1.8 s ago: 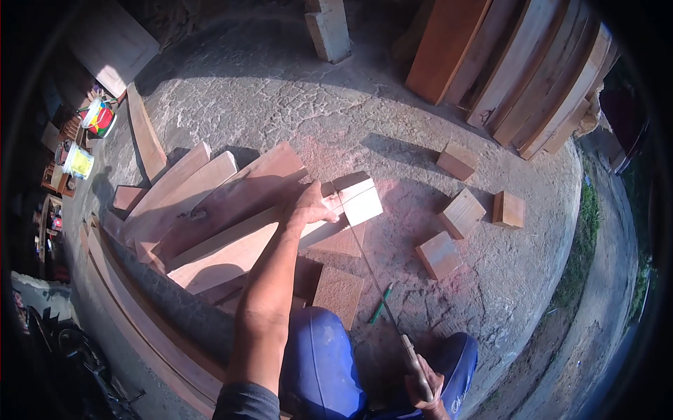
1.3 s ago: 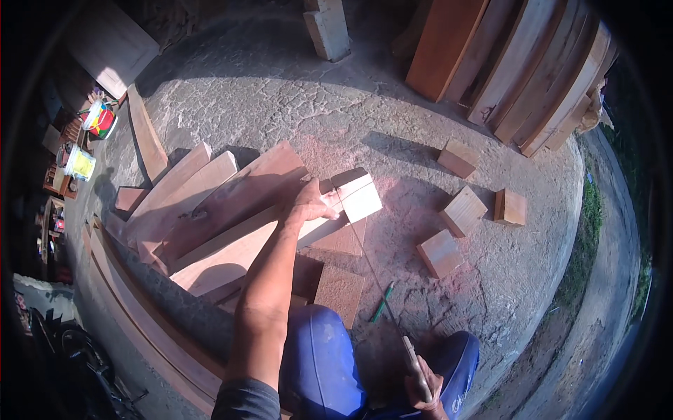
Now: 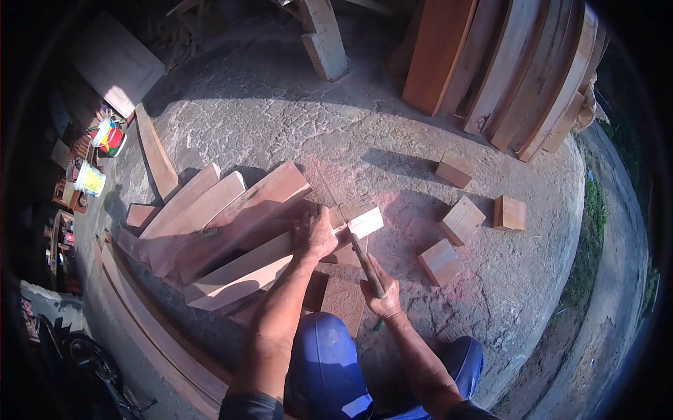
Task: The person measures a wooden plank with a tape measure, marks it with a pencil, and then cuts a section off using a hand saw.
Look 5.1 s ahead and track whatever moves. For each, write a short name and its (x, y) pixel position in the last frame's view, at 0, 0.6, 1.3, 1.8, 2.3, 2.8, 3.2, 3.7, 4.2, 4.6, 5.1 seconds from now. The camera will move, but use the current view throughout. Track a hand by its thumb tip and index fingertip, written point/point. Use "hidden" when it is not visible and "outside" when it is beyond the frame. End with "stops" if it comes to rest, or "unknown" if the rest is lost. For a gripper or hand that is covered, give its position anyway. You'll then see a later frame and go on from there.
hand saw with wooden handle: (349, 231) (354, 238) (387, 304) (380, 292) (370, 276) (356, 244) (392, 294) (431, 275) (436, 301) (437, 300) (424, 270)
thick pale wooden plank: (263, 265) (261, 263) (259, 256) (256, 258) (258, 258) (258, 259) (263, 271) (253, 345) (196, 395) (166, 383) (157, 350)
left hand: (334, 231)/(323, 212) (336, 231)/(323, 209) (336, 230)/(320, 196) (336, 230)/(319, 194) (334, 229)/(321, 197) (336, 232)/(319, 199) (347, 244)/(331, 220) (259, 366)/(212, 322) (214, 405)/(178, 413) (186, 391)/(150, 397) (165, 362)/(127, 345)
right hand: (367, 286)/(370, 260) (373, 299)/(377, 273) (406, 371)/(409, 347) (399, 361)/(406, 334) (389, 339)/(395, 314) (378, 318)/(385, 293) (400, 352)/(411, 330) (424, 334)/(439, 314) (430, 326)/(443, 308) (430, 325)/(444, 308) (424, 320)/(427, 302)

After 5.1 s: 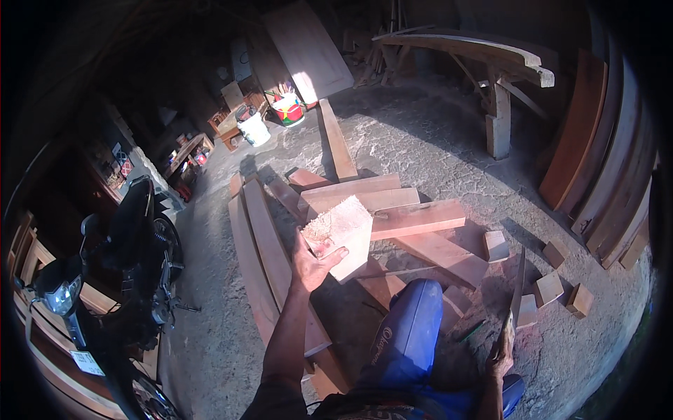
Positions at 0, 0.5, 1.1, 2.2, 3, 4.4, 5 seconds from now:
hand saw with wooden handle: (515, 301) (527, 308) (510, 304) (512, 306) (511, 305) (512, 310) (509, 327)
thick pale wooden plank: (343, 239) (393, 295) (407, 295) (408, 297) (407, 291) (417, 267) (321, 253)
left hand: (342, 250)/(315, 224) (406, 335)/(383, 304) (412, 330)/(408, 305) (416, 335)/(405, 306) (415, 327)/(415, 292) (409, 282)/(396, 241) (259, 236)/(269, 230)

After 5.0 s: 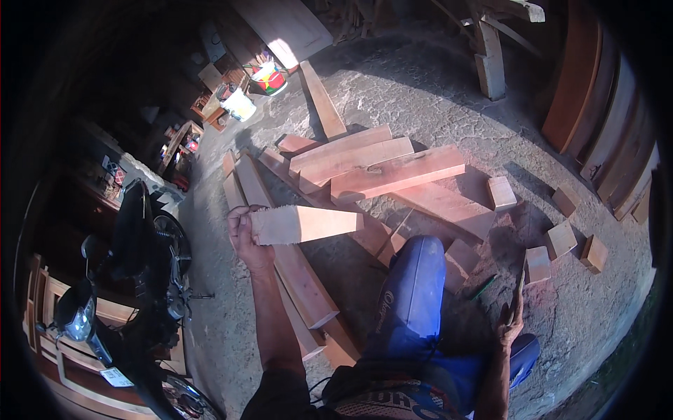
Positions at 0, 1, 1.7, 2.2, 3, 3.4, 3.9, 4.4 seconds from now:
hand saw with wooden handle: (522, 283) (522, 268) (520, 263) (525, 252) (583, 285) (571, 264) (539, 188) (335, 185)
thick pale wooden plank: (305, 224) (390, 272) (394, 254) (329, 180) (310, 177) (350, 154) (405, 199) (415, 201)
left hand: (237, 219)/(247, 210) (424, 323)/(405, 310) (424, 292)/(402, 266) (285, 140)/(292, 134) (258, 139)/(255, 133) (343, 140)/(328, 133) (440, 189)/(438, 180) (333, 204)/(325, 196)
right hand: (508, 304)/(519, 291) (507, 308)/(519, 292) (490, 312)/(511, 289) (483, 314)/(491, 295) (530, 326)/(540, 311) (518, 327)/(527, 311) (499, 284)/(514, 251) (487, 230)/(491, 208)

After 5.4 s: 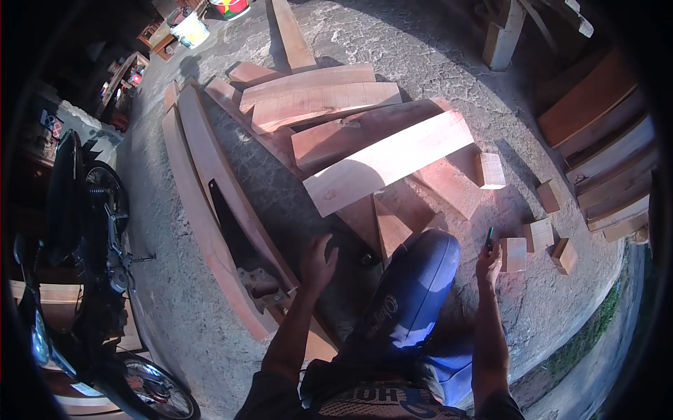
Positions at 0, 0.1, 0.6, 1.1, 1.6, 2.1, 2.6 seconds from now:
hand saw with wooden handle: (240, 247) (240, 247) (240, 247) (240, 247) (240, 247) (243, 246) (251, 222)
green pencil: (489, 239) (498, 222) (325, 259) (297, 298) (309, 275) (324, 264) hidden
small dark tape measure: (367, 259) (367, 259) (341, 293) (312, 312) (310, 280) (327, 267) (322, 259)
left hand: (335, 250)/(329, 237) (374, 263)/(371, 240) (352, 297)/(345, 280) (304, 291)/(313, 288) (292, 249)/(306, 252) (259, 290)/(242, 286) (271, 261)/(260, 255)
right hand: (484, 244)/(488, 240) (492, 231)/(494, 226) (339, 271)/(339, 260) (313, 299)/(309, 291) (319, 268)/(317, 258) (332, 267)/(333, 257) (326, 234)/(324, 211)

